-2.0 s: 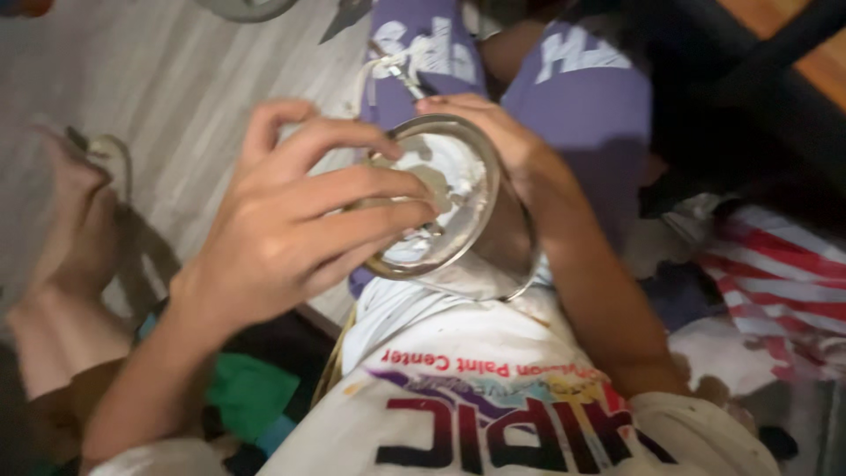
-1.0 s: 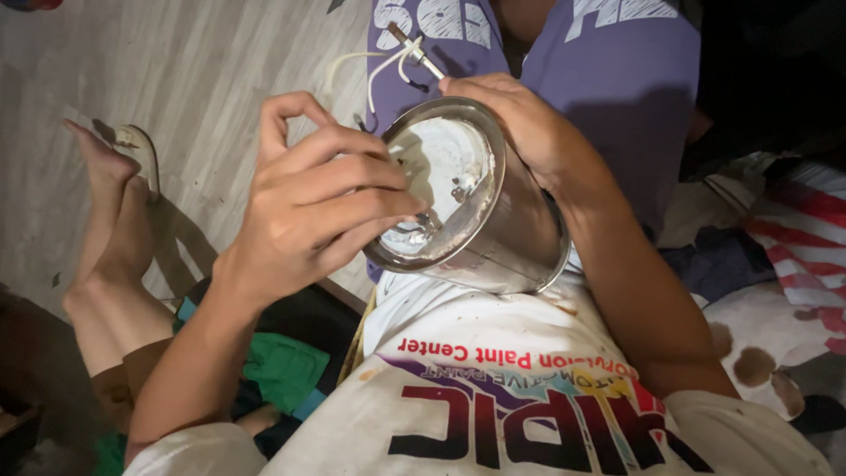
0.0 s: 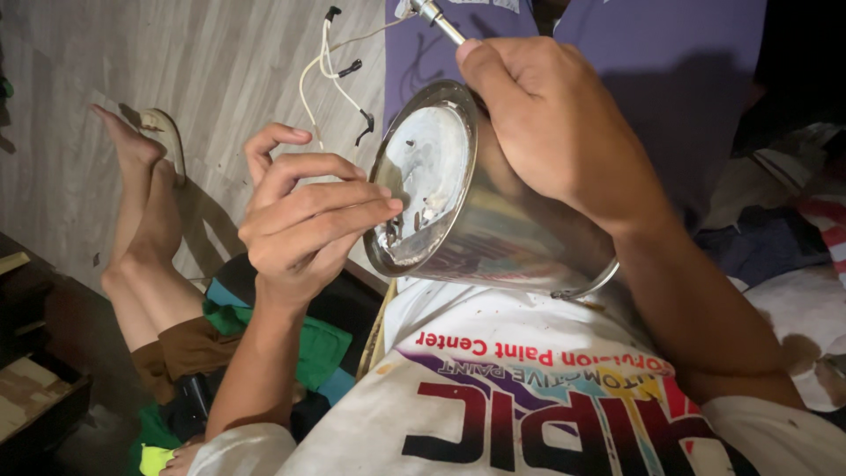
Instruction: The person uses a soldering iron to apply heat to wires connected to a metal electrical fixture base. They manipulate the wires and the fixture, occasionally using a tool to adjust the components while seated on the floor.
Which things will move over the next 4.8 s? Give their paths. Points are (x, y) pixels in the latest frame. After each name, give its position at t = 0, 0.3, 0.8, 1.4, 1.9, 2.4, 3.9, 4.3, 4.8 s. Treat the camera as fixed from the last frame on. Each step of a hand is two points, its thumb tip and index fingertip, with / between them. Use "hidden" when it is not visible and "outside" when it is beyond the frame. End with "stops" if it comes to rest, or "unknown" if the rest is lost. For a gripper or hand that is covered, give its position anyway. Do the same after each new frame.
stainless steel kettle body: (482, 198) (488, 202) (495, 207) (503, 215) (495, 209) (489, 216) (482, 214) (483, 235) (485, 225)
metal flathead screwdriver: (447, 26) (447, 35) (448, 45) (445, 56) (453, 55) (442, 72) (439, 74) (409, 108) (414, 92)
white wires with black connectors: (324, 79) (330, 90) (341, 105) (357, 113) (270, 129) (296, 153) (325, 134) (356, 150) (363, 130)
left hand: (391, 205)/(394, 207) (398, 213)/(399, 213) (408, 215)/(403, 217) (411, 223)/(412, 223) (398, 235)/(390, 224) (400, 274)/(392, 257) (413, 286)/(413, 261) (416, 299)/(423, 285) (433, 278)/(451, 264)
right hand: (470, 42)/(486, 126) (470, 48)/(490, 130) (468, 52)/(482, 118) (468, 61)/(493, 129) (476, 62)/(498, 121) (463, 79)/(488, 126) (462, 90)/(460, 127) (436, 117)/(440, 150) (431, 98)/(435, 148)

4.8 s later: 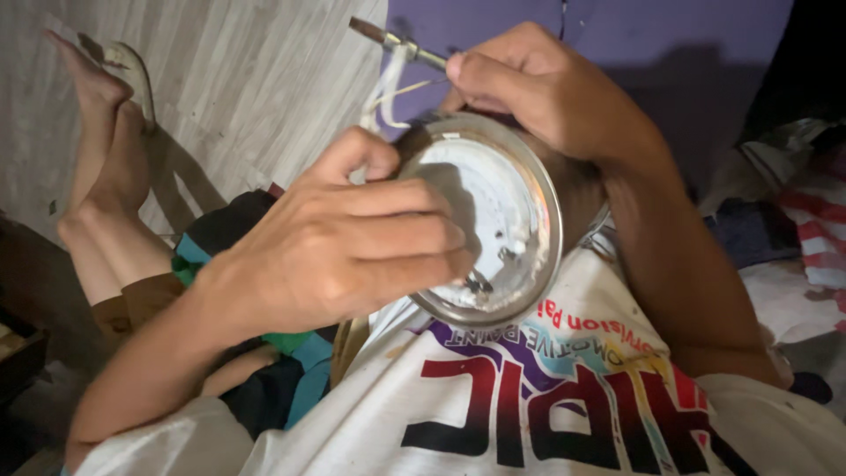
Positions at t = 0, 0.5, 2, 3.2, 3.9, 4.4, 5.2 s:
stainless steel kettle body: (496, 214) (491, 206) (475, 207) (478, 202) (492, 179) (484, 169) (501, 206)
metal flathead screwdriver: (431, 58) (431, 63) (406, 64) (410, 58) (418, 47) (422, 35) (485, 28)
white wires with black connectors: (381, 99) (392, 86) (336, 163) (342, 163) (356, 100) (358, 81) (407, 87)
left hand: (448, 274)/(469, 260) (446, 266)/(458, 249) (449, 273)/(454, 260) (481, 272)/(476, 261) (477, 244)/(490, 241) (455, 232)/(477, 209) (471, 298)/(467, 269)
right hand: (451, 67)/(446, 124) (468, 59)/(452, 63) (424, 68)/(473, 109) (427, 60)/(476, 107) (456, 44)/(451, 67) (462, 39)/(460, 60) (510, 39)/(507, 108)

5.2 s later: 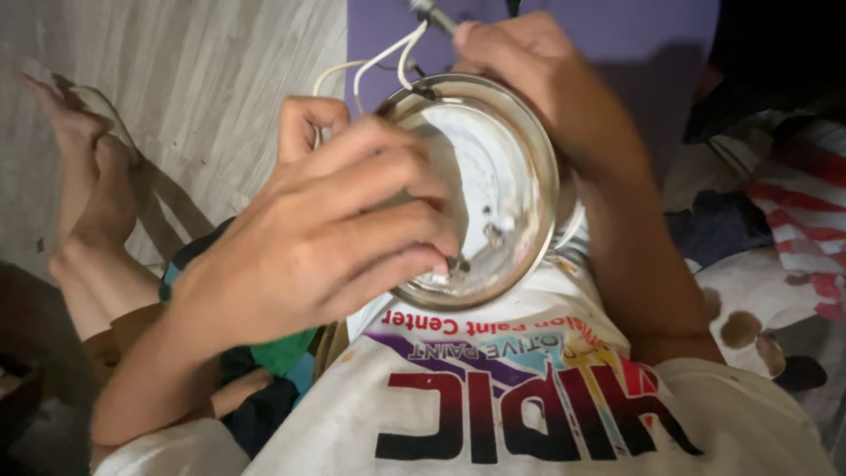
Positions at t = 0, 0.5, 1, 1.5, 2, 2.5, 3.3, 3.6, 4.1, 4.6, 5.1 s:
stainless steel kettle body: (473, 192) (472, 200) (472, 186) (462, 182) (465, 185) (459, 186) (468, 173) (469, 176) (505, 170) (509, 157) (496, 127)
metal flathead screwdriver: (442, 20) (503, 48) (503, 57) (499, 72) (548, 74) (546, 66) (531, 16) (505, 14) (449, 14) (411, 15) (671, 120)
white wires with black connectors: (364, 73) (330, 93) (245, 180) (250, 184) (249, 212) (247, 217) (245, 213) (256, 193) (302, 166) (440, 37) (444, 1)
left hand: (443, 275)/(437, 247) (365, 254)/(371, 231) (375, 237)/(365, 223) (364, 244)/(365, 226) (375, 246)/(375, 228) (374, 249)/(372, 234) (375, 241)/(367, 225) (384, 231)/(381, 220) (424, 236)/(422, 211) (484, 184)/(487, 175) (470, 150)/(469, 144)
right hand: (467, 29)/(470, 95) (519, 75)/(486, 107) (503, 79)/(472, 101) (494, 93)/(490, 127) (538, 107)/(531, 132) (529, 102)/(536, 126) (526, 37)/(535, 108) (496, 27)/(505, 94) (489, 19)/(518, 56) (464, 73)/(427, 51) (712, 161)/(719, 114)

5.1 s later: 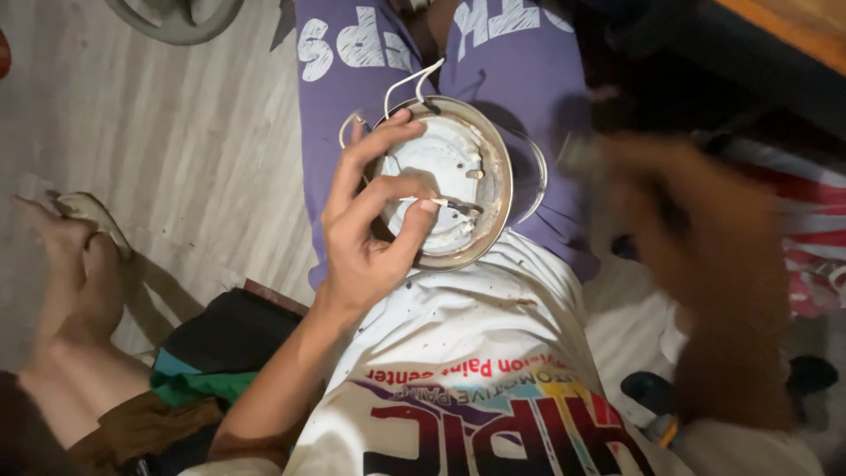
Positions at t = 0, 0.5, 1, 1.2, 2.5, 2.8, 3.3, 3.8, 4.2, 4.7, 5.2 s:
stainless steel kettle body: (447, 181) (441, 185) (439, 184) (440, 184) (513, 160) (521, 168) (514, 171) (514, 170) (515, 166) (512, 161) (506, 157)
metal flathead screwdriver: (582, 156) (549, 240) (559, 236) (559, 233) (691, 54) (684, 40) (685, 66) (676, 73) (674, 65) (702, 74) (638, 46)
white wires with black connectors: (390, 100) (373, 114) (369, 110) (373, 100) (438, 47) (416, 59) (397, 74) (392, 75) (383, 77) (382, 71) (380, 70)
left hand: (430, 202)/(428, 197) (449, 217)/(446, 207) (446, 205)/(446, 210) (444, 200)/(444, 204) (474, 123)/(470, 116) (478, 112)/(470, 105) (471, 112)/(459, 113) (467, 106)/(456, 107) (467, 107)/(456, 108) (464, 105)/(452, 106) (453, 97)/(444, 100)
right hand: (622, 182)/(614, 147) (587, 283)/(580, 242) (586, 266)/(577, 226) (592, 271)/(582, 222) (780, 66)/(752, 21) (754, 44)/outside (732, 84)/outside (728, 84)/(691, 36) (721, 71)/(703, 7) (768, 78)/(730, 37) (665, 83)/(656, 28)

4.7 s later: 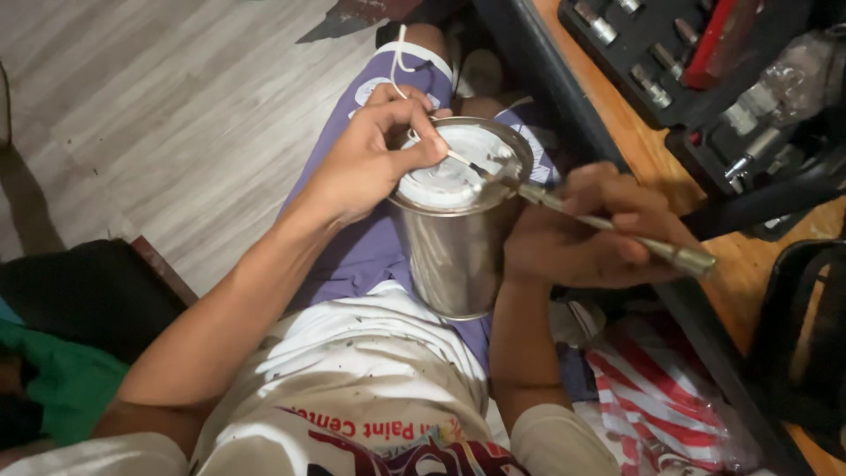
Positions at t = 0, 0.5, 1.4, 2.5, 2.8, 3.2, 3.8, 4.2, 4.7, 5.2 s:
metal flathead screwdriver: (600, 222) (576, 180) (577, 193) (612, 252) (610, 226) (605, 230) (587, 214) (632, 245) (618, 253) (565, 206)
right hand: (632, 244)/(623, 209) (582, 210)/(589, 177) (580, 201)/(587, 178) (637, 275)/(632, 236) (623, 237)/(628, 201) (638, 259)/(637, 227) (643, 233)/(630, 191) (682, 287)/(673, 248) (683, 283)/(684, 251) (621, 236)/(623, 223)

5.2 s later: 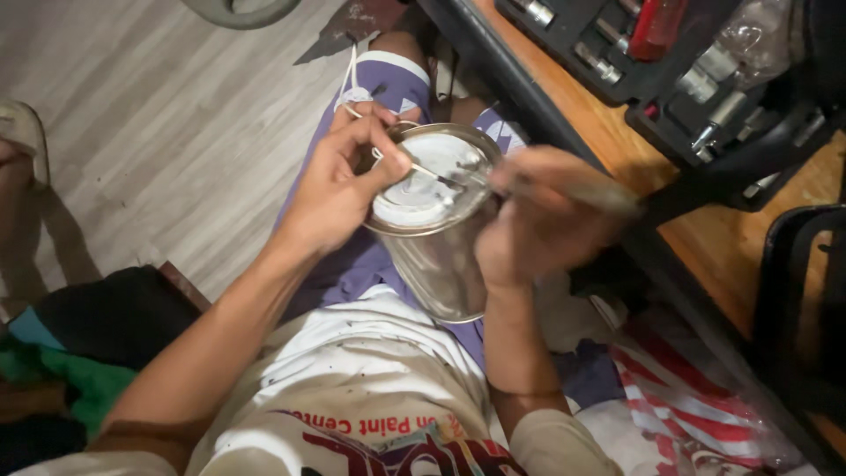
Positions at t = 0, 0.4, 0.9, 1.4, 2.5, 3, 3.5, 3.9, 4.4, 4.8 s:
stainless steel kettle body: (434, 219) (439, 216) (435, 216) (439, 218) (447, 214) (450, 214) (448, 214) (452, 212) stops
metal flathead screwdriver: (549, 190) (609, 239) (556, 206) (558, 210) (638, 272) (651, 277) (608, 255) (601, 242) (642, 287) (639, 279)
left hand: (413, 159)/(402, 163) (415, 167)/(400, 163) (410, 158)/(400, 163) (416, 170)/(402, 168) (416, 167)/(403, 167) (420, 175)/(408, 173) (423, 175)/(410, 176) (425, 174)/(412, 175) (426, 181)/(414, 184) (429, 180)/(416, 183)
right hand: (609, 215)/(608, 201) (659, 250)/(684, 229) (635, 247)/(644, 224) (649, 251)/(652, 229) (696, 292)/(703, 275) (698, 290)/(700, 288) (661, 287)/(656, 271) (619, 266)/(644, 247) (688, 296)/(690, 280) (719, 335)/(701, 282)

